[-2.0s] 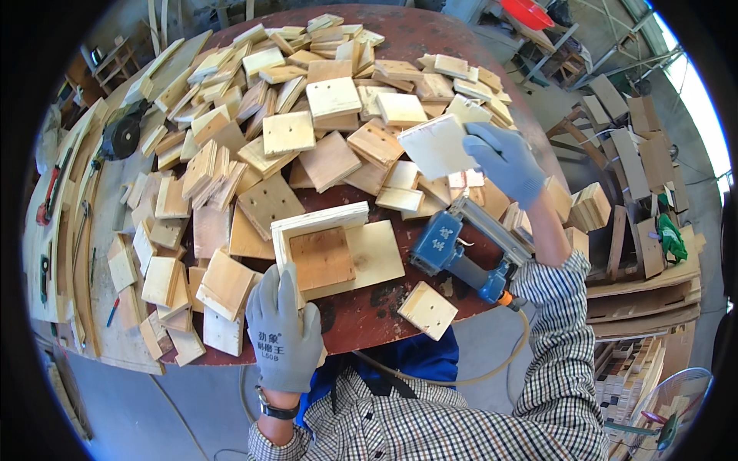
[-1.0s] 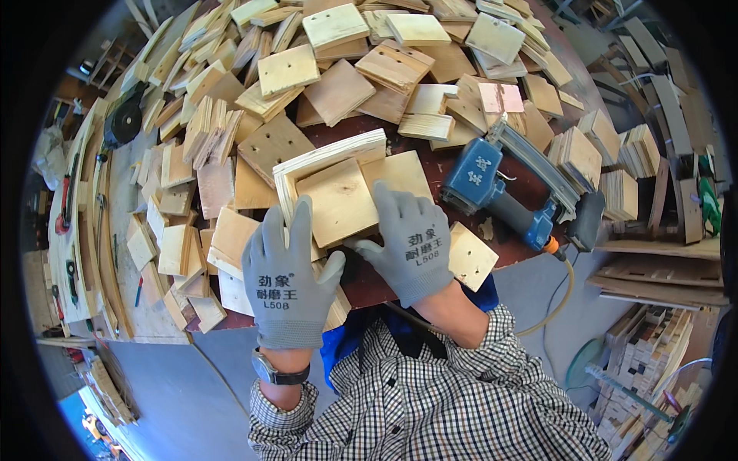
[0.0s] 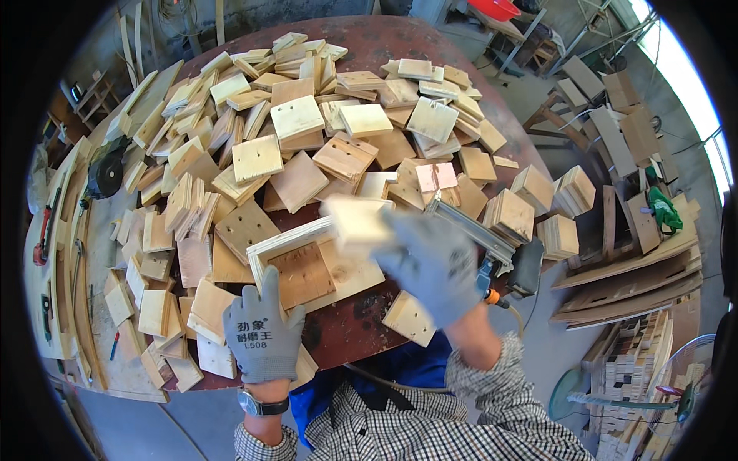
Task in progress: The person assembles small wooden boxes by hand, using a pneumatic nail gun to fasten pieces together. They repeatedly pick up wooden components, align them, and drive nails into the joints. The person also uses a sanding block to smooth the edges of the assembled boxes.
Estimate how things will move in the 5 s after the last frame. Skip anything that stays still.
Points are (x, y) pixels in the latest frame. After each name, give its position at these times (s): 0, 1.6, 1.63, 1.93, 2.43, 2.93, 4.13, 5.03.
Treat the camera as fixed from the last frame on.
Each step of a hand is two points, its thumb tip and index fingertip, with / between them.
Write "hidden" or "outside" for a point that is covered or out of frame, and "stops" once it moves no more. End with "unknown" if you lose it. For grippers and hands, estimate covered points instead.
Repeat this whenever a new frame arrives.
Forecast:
pale plywood square: (359, 221) (400, 159) stops
thick cream plywood block: (366, 120) (305, 273) (305, 271) (301, 277) (371, 133) (317, 158) stops
reddish-brown plywood square: (514, 214) (514, 214) (514, 214) (514, 214) (514, 214) hidden (307, 276) (295, 279)
right hand: (377, 253)/(388, 215) (329, 300)/(334, 241) (327, 300)/(329, 240) (318, 299)/(312, 250) (382, 154)/(402, 138) (467, 210)/(478, 188) (335, 298)/(349, 245) (325, 295)/(321, 258)

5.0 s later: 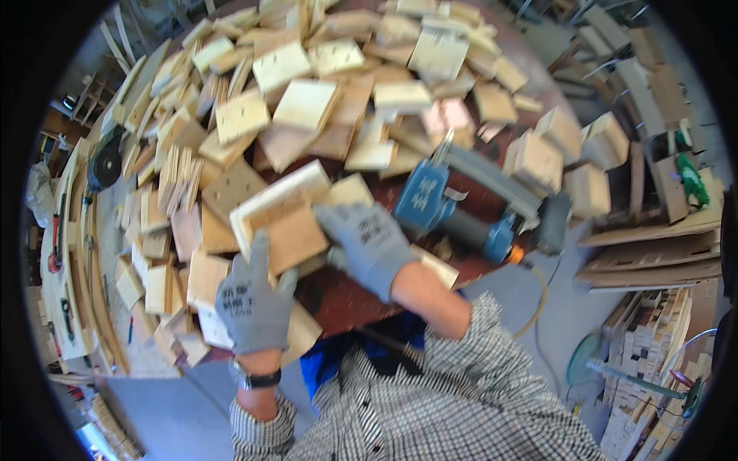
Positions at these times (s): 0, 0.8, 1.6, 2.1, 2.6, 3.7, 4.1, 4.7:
pale plywood square: (402, 96) (402, 96) (402, 96) (402, 96) (402, 96) (402, 96) (402, 96) (410, 70)
smooth tan plywood square: (509, 75) (509, 75) (528, 66) (314, 229) (305, 224) (280, 236) (288, 231) (299, 231)
left hand: (286, 276)/(259, 234) (289, 274)/(261, 233) (293, 276)/(262, 238) (306, 265)/(241, 220) (306, 267)/(266, 226) (288, 273)/(250, 232) (294, 274)/(254, 231) (301, 273)/(262, 227)
right hand: (330, 252)/(323, 212) (527, 64)/(531, 61) (531, 90)/(549, 62) (337, 261)/(317, 203) (339, 256)/(336, 215) (311, 259)/(328, 233) (320, 257)/(340, 216) (426, 71)/(423, 62)

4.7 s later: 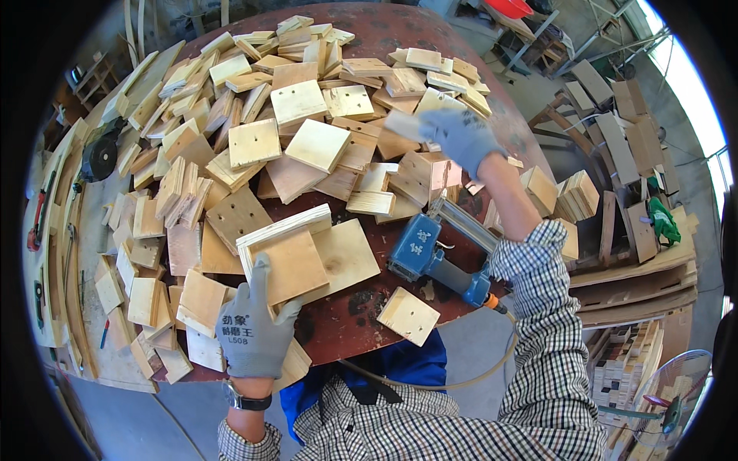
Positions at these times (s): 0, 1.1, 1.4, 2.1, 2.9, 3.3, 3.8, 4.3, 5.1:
thick cream plywood block: (317, 145) (317, 145) (317, 145) (317, 145) (317, 145) (317, 145) (347, 122) (379, 130) (379, 130)
smooth tan plywood square: (291, 265) (297, 260) (296, 263) (285, 264) (290, 265) (296, 265) (303, 262) (306, 260) (310, 257)
light wood square with knots: hidden hidden hidden hidden (428, 150) (425, 166) (421, 189) hidden hidden
left hand: (292, 306)/(259, 258) (301, 299)/(264, 255) (294, 304)/(265, 255) (283, 307)/(253, 261) (289, 309)/(260, 258) (291, 307)/(262, 260) (303, 302)/(269, 255) (302, 300)/(271, 253) (308, 299)/(285, 273)
right hand: (422, 127)/(420, 117) (417, 195)/(414, 168) (428, 175)/(421, 153) (411, 198)/(419, 165) (449, 147)/(443, 139) (393, 180)/(389, 157) (356, 133)/(341, 113) (316, 185)/(297, 153) (226, 265)/(216, 239)

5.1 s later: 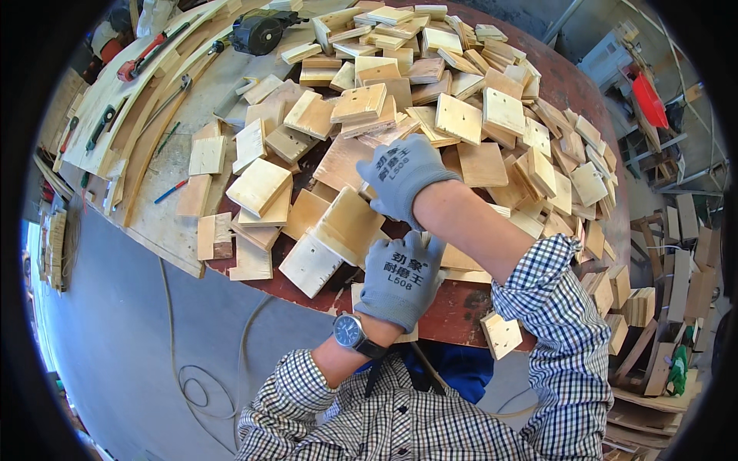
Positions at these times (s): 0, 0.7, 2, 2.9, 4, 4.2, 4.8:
thin pinkish-tan plywood square: (343, 165) (343, 165) hidden (372, 111) (478, 141) stops
left hand: (436, 274)/(431, 241) (438, 274)/(439, 221) (441, 267)/(431, 270) (443, 262)/(449, 222) (446, 270)/(445, 220) stops
right hand: (378, 204)/(377, 176) (417, 161)/(417, 156) (320, 212)/(322, 187) (399, 90)/(409, 86) (499, 132)/(506, 117) (509, 130)/(515, 116) (537, 144)/(544, 131)

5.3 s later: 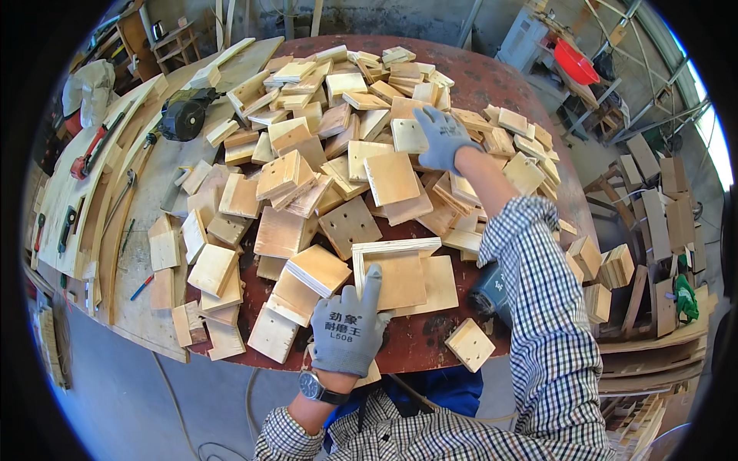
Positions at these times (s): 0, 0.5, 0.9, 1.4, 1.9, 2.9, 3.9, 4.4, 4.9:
smooth tan plywood square: (397, 280) (397, 279) (394, 278) (392, 272) (340, 241) (346, 242) (339, 249) (332, 244) (333, 255)
thick pale block with two holes: (409, 135) (442, 121) (476, 177) (461, 252) (408, 286) (391, 278) (378, 275) stops
left hand: (387, 314)/(374, 266) (383, 315)/(369, 266) (381, 310)/(370, 262) (383, 303)/(364, 260) (335, 285)/(323, 267) (346, 283)/(337, 277) (339, 290)/(327, 278) (329, 286)/(317, 269) (327, 295)/(311, 271)
right hand: (421, 155)/(417, 111) (436, 153)/(453, 115) (485, 182)/(460, 174) (463, 272)/(467, 252) (411, 313)/(413, 260) (427, 301)/(444, 252) (379, 315)/(410, 272) (378, 314)/(410, 269) (374, 308)/(406, 259)

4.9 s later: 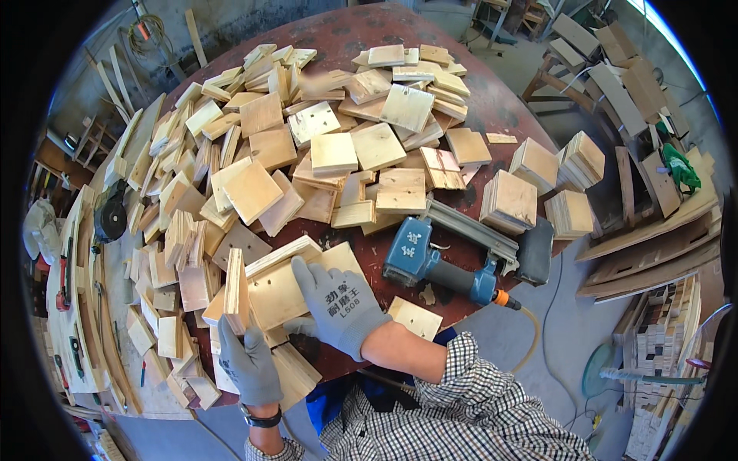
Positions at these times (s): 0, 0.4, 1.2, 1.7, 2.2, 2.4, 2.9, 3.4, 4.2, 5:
smooth tan plywood square: (236, 289) (253, 290) (300, 315) (304, 313) (305, 313) (303, 313) (308, 314) (308, 314) (297, 299) (241, 284)
whitish plywood square: hidden hidden (293, 84) (286, 78) (327, 99) (315, 110) stops
brown wood-grain square: hidden hidden (248, 70) (248, 70) (248, 70) (248, 70) (248, 70) (261, 69) (216, 40) (264, 301)
left hand: (243, 329)/(227, 311) (263, 325)/(233, 298) (311, 347)/(275, 315) (313, 349)/(280, 313) (314, 351)/(284, 312) (313, 351)/(283, 312) (316, 353)/(287, 313) (312, 350)/(283, 313) (309, 335)/(273, 299) (245, 322)/(242, 308)
right hand: (292, 323)/(304, 262) (303, 325)/(312, 260) (293, 66)/(307, 56) (291, 70)/(298, 63) (328, 79)/(334, 84) (295, 79)/(310, 59) (278, 100)/(293, 69) (273, 69)/(289, 68) (288, 24)/(275, 40) (294, 308)/(317, 266)

